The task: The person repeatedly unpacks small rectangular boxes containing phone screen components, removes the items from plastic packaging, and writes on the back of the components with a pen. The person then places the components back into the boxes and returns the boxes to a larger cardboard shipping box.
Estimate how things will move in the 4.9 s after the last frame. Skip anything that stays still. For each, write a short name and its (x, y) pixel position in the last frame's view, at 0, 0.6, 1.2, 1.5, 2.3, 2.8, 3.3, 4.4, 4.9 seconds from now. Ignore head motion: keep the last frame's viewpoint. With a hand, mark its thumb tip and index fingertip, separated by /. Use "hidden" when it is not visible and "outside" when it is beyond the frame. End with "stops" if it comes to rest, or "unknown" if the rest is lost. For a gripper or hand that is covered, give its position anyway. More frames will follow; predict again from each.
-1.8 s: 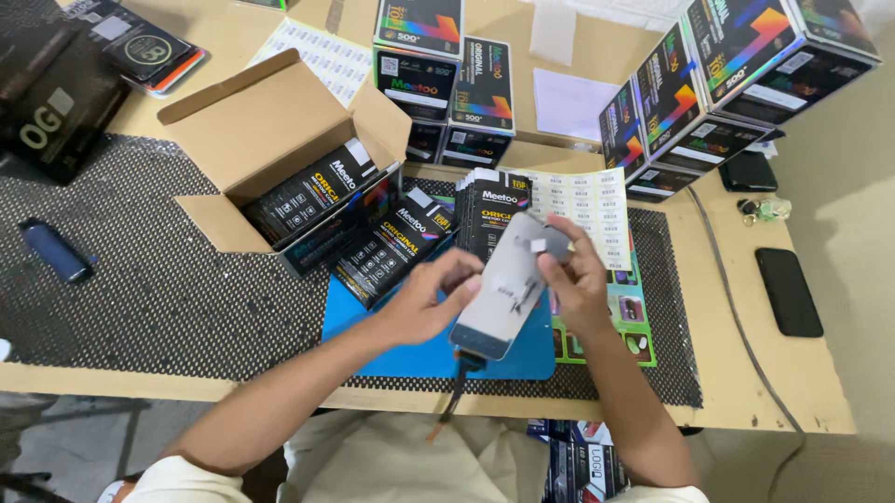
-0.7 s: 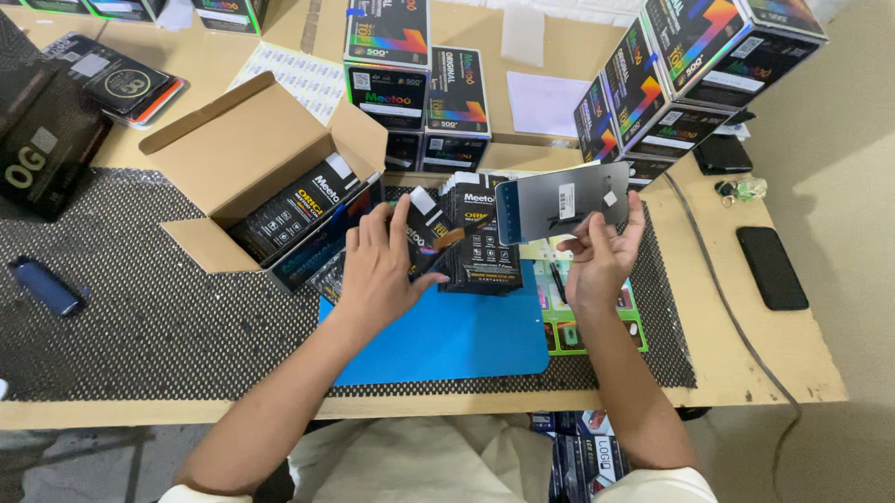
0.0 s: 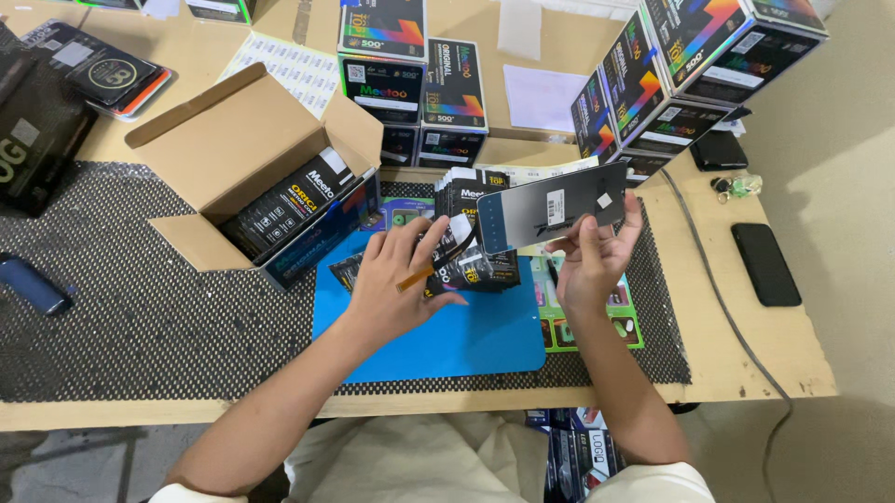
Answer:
phone screen with silver back and flex cable: (551, 208) (530, 216) (479, 239) hidden hidden hidden hidden hidden hidden
flat black Meetoo screen box: (417, 264) (415, 261) (423, 260) (431, 262) (313, 185) (315, 184) (328, 194) hidden hidden
flat black Meetoo screen box: (482, 245) (482, 245) (482, 245) (482, 245) (482, 245) (489, 228) (499, 219) (451, 290) (449, 282)
left hand: (459, 303)/(447, 215) (448, 290)/(437, 216) (452, 282)/(435, 218) (473, 303)/(441, 217) (312, 215)/(304, 211) (332, 184)/(293, 207) (336, 186)/(288, 177) (480, 338)/(461, 235) (468, 312)/(478, 252)
right hand: (593, 221)/(631, 198) (570, 228)/(605, 199) (481, 268)/(490, 234) (480, 271)/(479, 250) (536, 220)/(556, 194) (500, 231)/(508, 227) (514, 224)/(526, 212) (451, 332)/(468, 296) (496, 268)/(492, 284)

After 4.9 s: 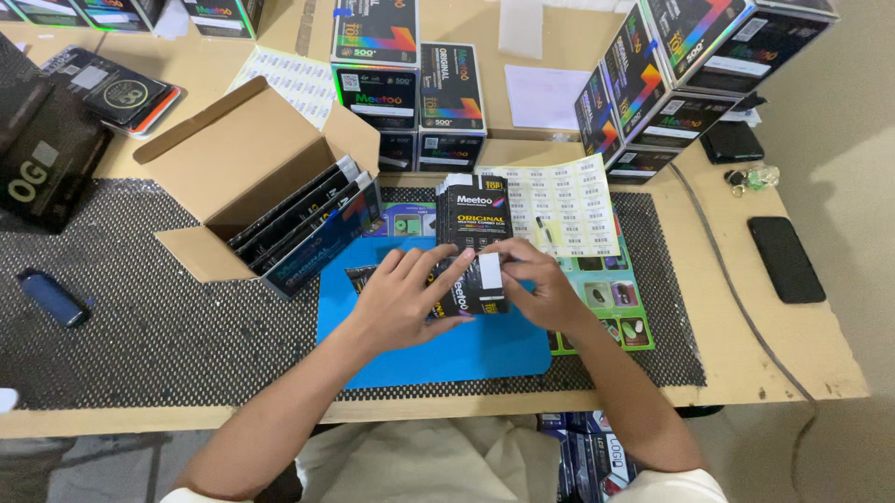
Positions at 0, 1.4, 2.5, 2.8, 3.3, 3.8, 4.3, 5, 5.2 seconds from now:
flat black Meetoo screen box: (445, 285) (385, 254) stops
phone screen with silver back and flex cable: hidden (488, 280) (503, 210) (501, 213) (487, 222) (510, 209) (568, 178) (523, 197) (497, 213)
left hand: (468, 315)/(474, 254) (459, 292)/(473, 274) (460, 293)/(472, 295) (450, 285)/(475, 300) (468, 308)/(472, 308) (463, 291)/(475, 302) (469, 309)/(473, 269) (470, 311)/(471, 304) (468, 309)/(467, 299)
right hand: (494, 270)/(491, 286) (530, 243)/(518, 251) (500, 269)/(493, 258) (503, 266)/(492, 255) (488, 284)/(482, 261) (502, 269)/(500, 250) (559, 224)/(557, 210) (522, 246)/(518, 230) (501, 267)/(498, 251)

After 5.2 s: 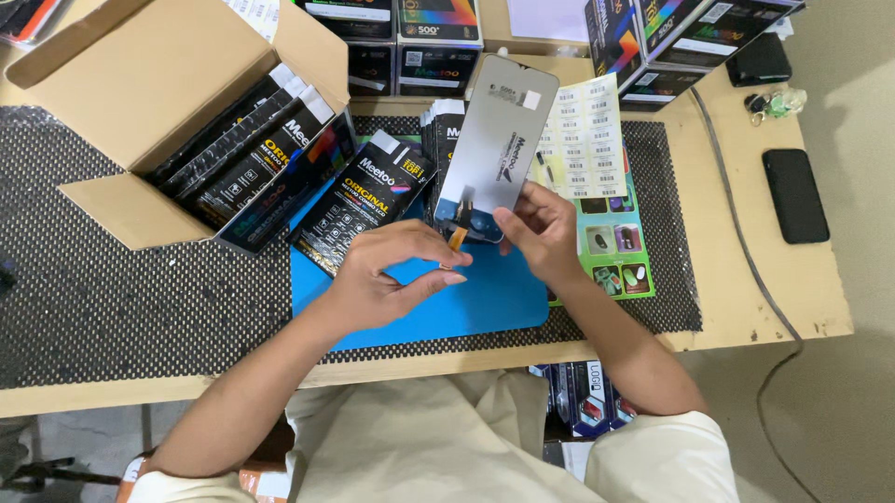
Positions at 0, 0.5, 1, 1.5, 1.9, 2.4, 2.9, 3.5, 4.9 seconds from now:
phone screen with silver back and flex cable: (496, 148) (466, 178) (445, 236) (412, 227) (398, 183) (477, 170) (451, 150) (443, 121) (473, 232)
left hand: (468, 272)/(467, 263) (453, 265)/(479, 273) (457, 275)/(454, 271) (335, 238)/(353, 217) (303, 173)/(321, 180) (452, 234)/(438, 194) (419, 224)/(415, 205) (413, 219)/(400, 184) (432, 252)/(447, 243)
right hand: (499, 213)/(497, 194) (488, 229)/(469, 210) (483, 249)/(448, 253) (477, 233)/(483, 198) (470, 231)/(469, 231) (557, 153)/(557, 154) (482, 233)/(483, 231) (573, 212)/(572, 216) (563, 175)/(562, 185)

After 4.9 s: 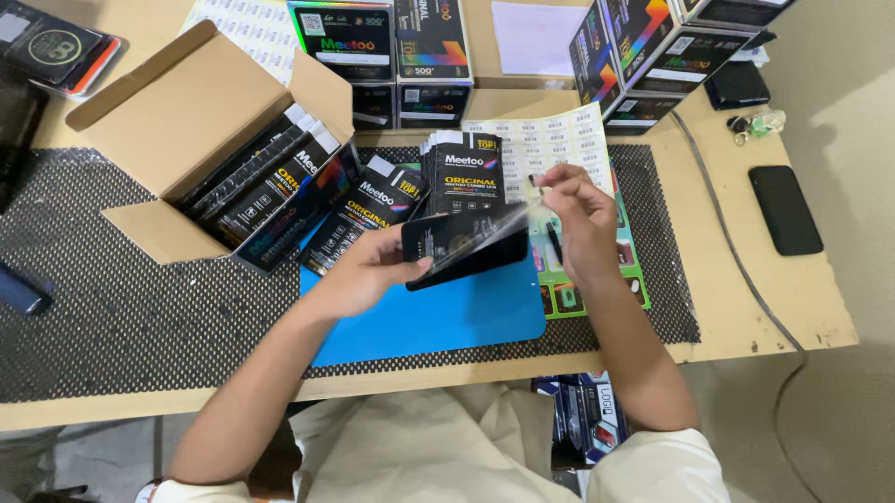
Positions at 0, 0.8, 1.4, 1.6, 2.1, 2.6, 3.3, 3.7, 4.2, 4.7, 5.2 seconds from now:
phone screen with silver back and flex cable: (466, 246) (467, 237) (452, 186) (444, 163) (450, 174) (463, 202) (460, 195) (463, 201) (474, 213) (499, 249) (445, 193)
left hand: (428, 266)/(441, 257) (412, 215)/(433, 219) (415, 220)/(425, 187) (423, 237)/(413, 178) (431, 249)/(419, 185) (439, 252)/(434, 200) (423, 245)/(421, 200) (431, 246)/(435, 203) (427, 244)/(431, 205) (432, 255)/(466, 235) (435, 245)/(440, 210)
right hand: (547, 191)/(547, 201) (549, 203)/(556, 216) (554, 221)/(563, 224) (561, 216)/(567, 216) (588, 188)/(584, 204) (582, 168)/(570, 176) (455, 265)/(436, 254) (515, 206)/(496, 189) (566, 197)/(566, 154) (538, 233)/(554, 227) (526, 199)/(535, 198)

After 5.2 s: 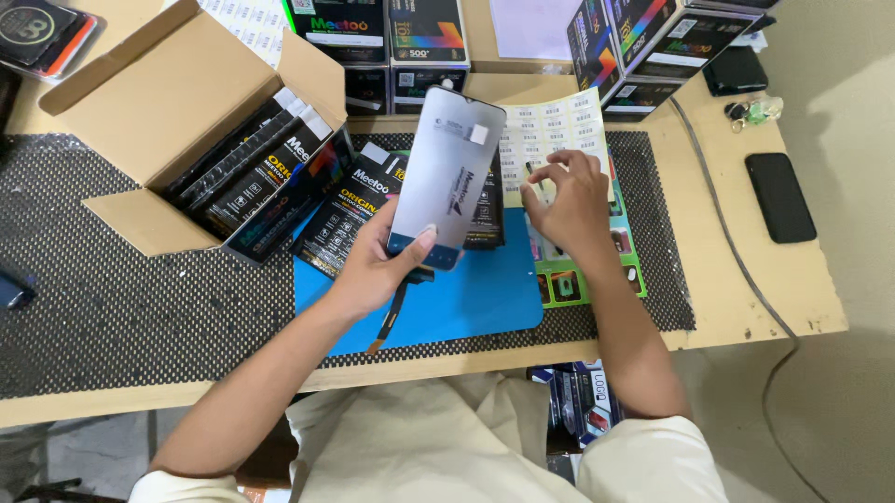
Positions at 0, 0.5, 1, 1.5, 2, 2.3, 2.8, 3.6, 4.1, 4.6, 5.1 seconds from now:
phone screen with silver back and flex cable: (446, 179) (443, 178) (442, 180) (454, 187) (480, 223) (480, 216) (431, 241) (413, 216) (452, 230) stops
pen with clear barrel and black grip: (534, 179) (534, 179) (534, 179) (534, 179) (534, 179) (534, 179) (534, 179) (587, 185) (537, 236) (550, 239) (551, 241)
small white barcode sticker: hidden hidden (533, 187) (539, 173) (481, 221) (478, 217) (431, 243) (416, 204) (460, 228) stops
left hand: (436, 233)/(441, 197) (431, 233)/(436, 203) (431, 229)/(435, 204) (443, 238)/(447, 217) (457, 263)/(468, 239) (462, 266)/(478, 240) (450, 238)/(432, 255) (408, 217)/(425, 227) (468, 276)/(475, 248) (460, 281)/(473, 240) (459, 280)/(471, 240)
right hand: (526, 185)/(535, 184) (522, 193)/(528, 187) (517, 197)/(522, 194) (534, 177)/(558, 178) (483, 226)/(501, 226) (495, 216)/(512, 209) (482, 230)/(467, 216) (563, 163)/(583, 183) (484, 233)/(508, 232) (483, 220)/(509, 238) (485, 216)/(503, 239)

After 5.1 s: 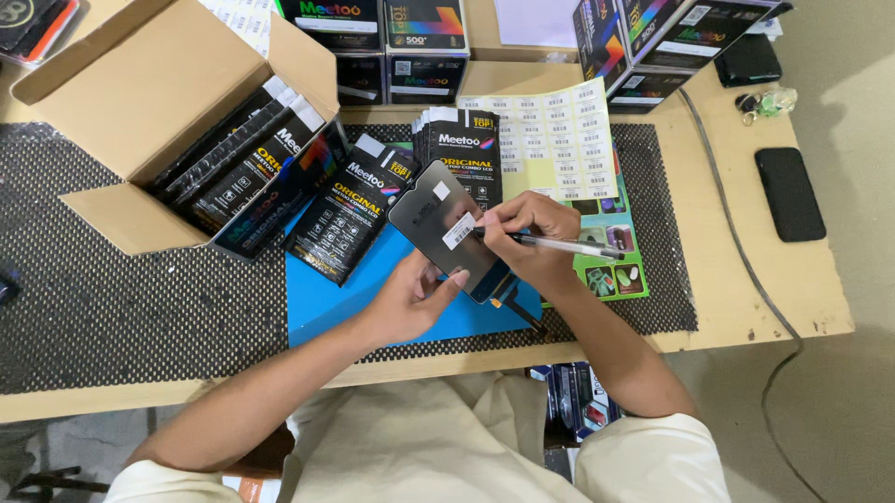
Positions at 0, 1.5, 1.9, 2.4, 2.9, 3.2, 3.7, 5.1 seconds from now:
flat black Meetoo screen box: (351, 210) (351, 210) (351, 210) (351, 210) (351, 210) (364, 202) (401, 203) (400, 215)
phone screen with silver back and flex cable: (450, 231) (447, 230) (432, 240) (447, 261) (513, 192) (529, 179) (546, 145) (479, 174)
pen with clear barrel and black grip: (552, 243) (545, 256) (577, 195) (542, 228) (542, 228) (542, 228) (542, 228) hidden
small white barcode sticker: (459, 231) (457, 230) (437, 235) (452, 258) (519, 192) (540, 178) (559, 147) (468, 191)
left hand: (457, 277)/(470, 236) (454, 271)/(471, 230) (443, 242)/(448, 242) (453, 261)/(457, 253) (401, 199)/(395, 175) (408, 224)/(369, 194) (439, 238)/(397, 152) (432, 241)/(411, 170)
right hand: (484, 213)/(503, 237) (483, 216)/(504, 244) (535, 181)/(551, 191) (541, 184)/(530, 140) (573, 158)/(576, 135) (593, 150)/(598, 125) (620, 144)/(637, 119) (526, 180)/(537, 152)

